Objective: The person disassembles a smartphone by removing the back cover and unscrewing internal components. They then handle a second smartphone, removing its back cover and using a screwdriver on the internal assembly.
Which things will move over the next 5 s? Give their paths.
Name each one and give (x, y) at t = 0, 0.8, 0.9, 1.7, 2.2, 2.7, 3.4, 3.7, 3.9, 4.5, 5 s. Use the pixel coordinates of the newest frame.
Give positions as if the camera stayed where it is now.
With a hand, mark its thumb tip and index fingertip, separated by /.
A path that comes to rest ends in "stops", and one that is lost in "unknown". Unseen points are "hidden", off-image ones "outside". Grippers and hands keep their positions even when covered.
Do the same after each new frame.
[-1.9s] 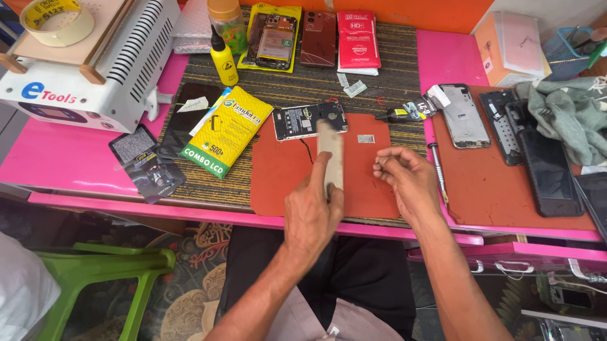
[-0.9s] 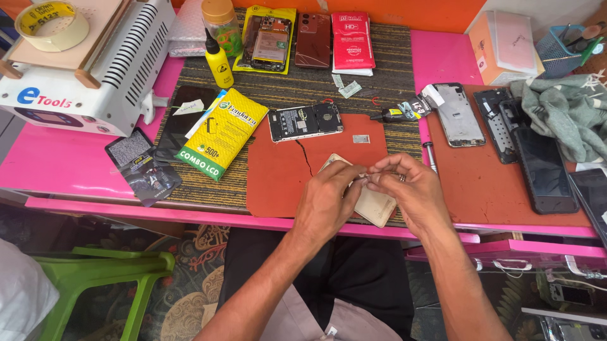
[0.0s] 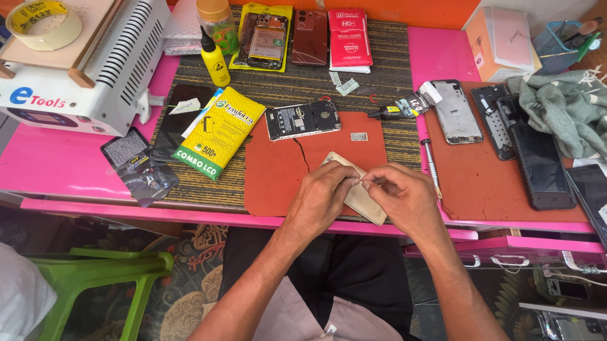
left hand: (353, 182)/(356, 174) (353, 181)/(355, 171) (353, 182)/(356, 171) (354, 184)/(364, 178) (342, 178)/(347, 163) (336, 170)/(333, 161) (342, 167)/(340, 158) (345, 167)/(339, 160) stops
right hand: (367, 184)/(367, 178) (365, 185)/(363, 172) (362, 186)/(361, 175) (366, 184)/(366, 172) (371, 179)/(374, 172) (362, 173)/(362, 170) (358, 165)/(360, 161) (359, 165)/(362, 161) (358, 164)/(362, 159) (358, 164)/(366, 165) (360, 165)/(367, 164)

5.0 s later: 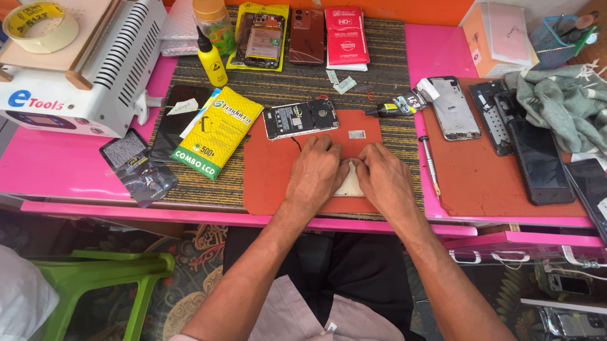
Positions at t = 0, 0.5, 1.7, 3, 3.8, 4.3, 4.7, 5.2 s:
gold phone back cover: (350, 179) (352, 180) (357, 181) (357, 181) (337, 183) (339, 185) (336, 183) (347, 153)
smartphone with exposed battery: (300, 118) (300, 118) (301, 117) (357, 144) (336, 168) (339, 168) (337, 165) (347, 169)
left hand: (346, 163)/(336, 155) (345, 164)/(336, 156) (295, 133)/(287, 95) (337, 168)/(331, 151) (311, 169)/(303, 148) (314, 191)/(307, 151) (313, 189)/(309, 151) (322, 174)/(322, 151)
right hand: (358, 161)/(365, 160) (359, 165)/(360, 158) (401, 144)/(393, 138) (368, 163)/(369, 143) (348, 182)/(342, 172) (347, 193)/(343, 177) (351, 187)/(346, 172) (364, 170)/(366, 151)

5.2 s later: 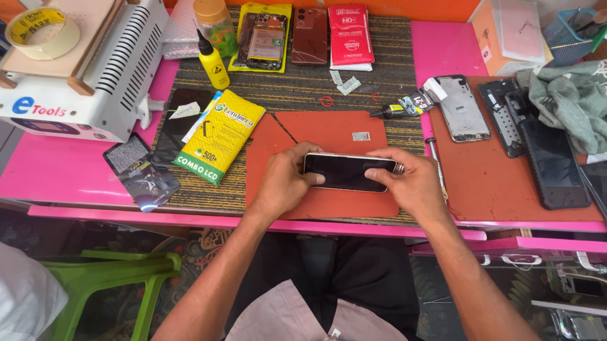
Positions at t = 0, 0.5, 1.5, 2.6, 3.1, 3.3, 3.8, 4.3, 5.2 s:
gold phone back cover: (349, 157) (347, 161) (367, 155) (364, 156) (364, 158) (364, 166) (362, 171) (363, 171) (358, 155)
smartphone with exposed battery: (349, 172) (348, 173) (360, 181) (361, 159) (362, 164) (367, 170) (363, 175) (365, 175) (360, 160)
left hand: (323, 178)/(324, 155) (326, 170)/(327, 156) (352, 158)/(358, 139) (360, 172)/(370, 129) (364, 168)/(373, 162) (363, 176)/(377, 162) (366, 178)/(371, 173) (362, 182)/(376, 168) (359, 171)/(380, 134)
right hand: (367, 174)/(369, 154) (362, 186)/(367, 158) (370, 160)/(381, 132) (377, 164)/(384, 122) (363, 155)/(358, 144) (361, 169)/(358, 152) (363, 172)/(361, 155) (354, 185)/(351, 153) (353, 163)/(374, 138)

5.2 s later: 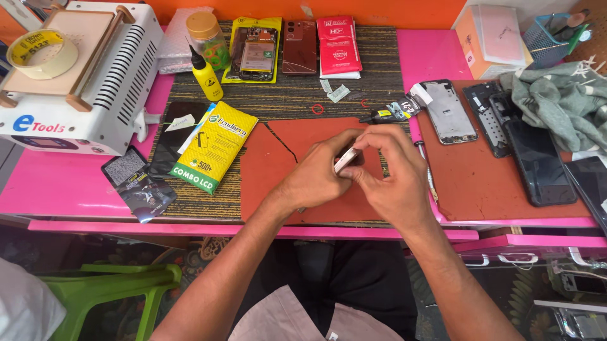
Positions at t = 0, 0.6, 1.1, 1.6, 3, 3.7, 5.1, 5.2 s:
gold phone back cover: (345, 161) (335, 161) (336, 159) (330, 152) (327, 182) (336, 150) (343, 159) (343, 159)
smartphone with exposed battery: (348, 166) (331, 173) (331, 169) (330, 161) (323, 172) (319, 148) (329, 160) (329, 160)
left hand: (349, 176)/(367, 140) (352, 176)/(360, 146) (355, 180)/(361, 149) (343, 148)/(361, 143) (346, 146)/(352, 141) (340, 139)/(311, 105) (348, 180)/(314, 106) (347, 179)/(315, 105)
right hand: (342, 169)/(360, 144) (342, 157)/(361, 138) (340, 158)/(361, 138) (352, 148)/(373, 127) (335, 170)/(337, 172) (342, 192)/(338, 167) (337, 198)/(331, 177) (337, 198)/(332, 176)

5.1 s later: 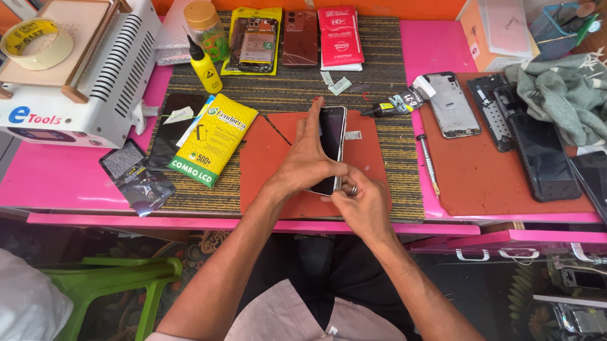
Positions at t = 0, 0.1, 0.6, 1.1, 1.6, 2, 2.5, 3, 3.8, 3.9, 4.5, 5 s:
gold phone back cover: (343, 150) (344, 149) (352, 160) (352, 166) (350, 165) (342, 170) (334, 138) (333, 123) (339, 122) (343, 127) (346, 134) (346, 132)
smartphone with exposed battery: (329, 151) (330, 150) (340, 159) (341, 162) (337, 162) (326, 166) (321, 139) (322, 128) (322, 127) (323, 126) (324, 130) (326, 135)
left hand: (348, 171)/(315, 95) (347, 169)/(316, 95) (344, 184)/(340, 107) (341, 191)/(345, 117) (337, 188)/(342, 120) (326, 191)/(342, 119) (332, 150)/(310, 93) (335, 124)/(283, 96) (341, 119)/(279, 83) (340, 124)/(283, 89) (339, 126)/(295, 91) (346, 144)/(303, 93)
right hand: (337, 189)/(331, 168) (337, 189)/(332, 167) (370, 148)/(359, 132) (365, 141)/(360, 126) (367, 141)/(359, 130) (363, 144)/(354, 139) (360, 145)/(351, 127) (331, 170)/(342, 124) (332, 162)/(357, 114) (332, 160)/(361, 112) (346, 153)/(350, 127) (345, 152)/(350, 136)

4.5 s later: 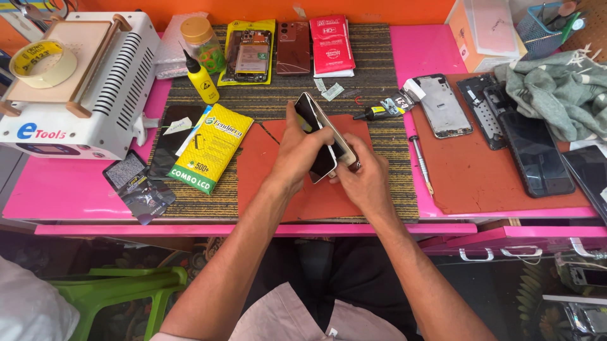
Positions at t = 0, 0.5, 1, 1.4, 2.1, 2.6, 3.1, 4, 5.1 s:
gold phone back cover: (337, 140) (336, 139) (336, 147) (340, 143) (349, 133) (349, 134) (365, 129) (317, 125) (269, 113)
smartphone with exposed battery: (315, 137) (318, 143) (313, 142) (322, 144) (296, 167) (300, 175) (302, 164) (318, 153) (306, 151)
left hand: (329, 133)/(286, 102) (337, 151)/(294, 103) (331, 134)/(315, 118) (336, 134)/(332, 129) (306, 174)/(313, 145) (307, 180)/(295, 142) (295, 186)/(286, 126) (315, 171)/(291, 105) (267, 143)/(276, 128)
right hand: (338, 159)/(340, 134) (337, 158)/(340, 142) (336, 161)/(344, 143) (338, 159)/(347, 140) (350, 148)/(357, 136) (349, 148)/(357, 137) (369, 144)/(383, 126) (323, 130)/(331, 118) (331, 84)/(336, 83)

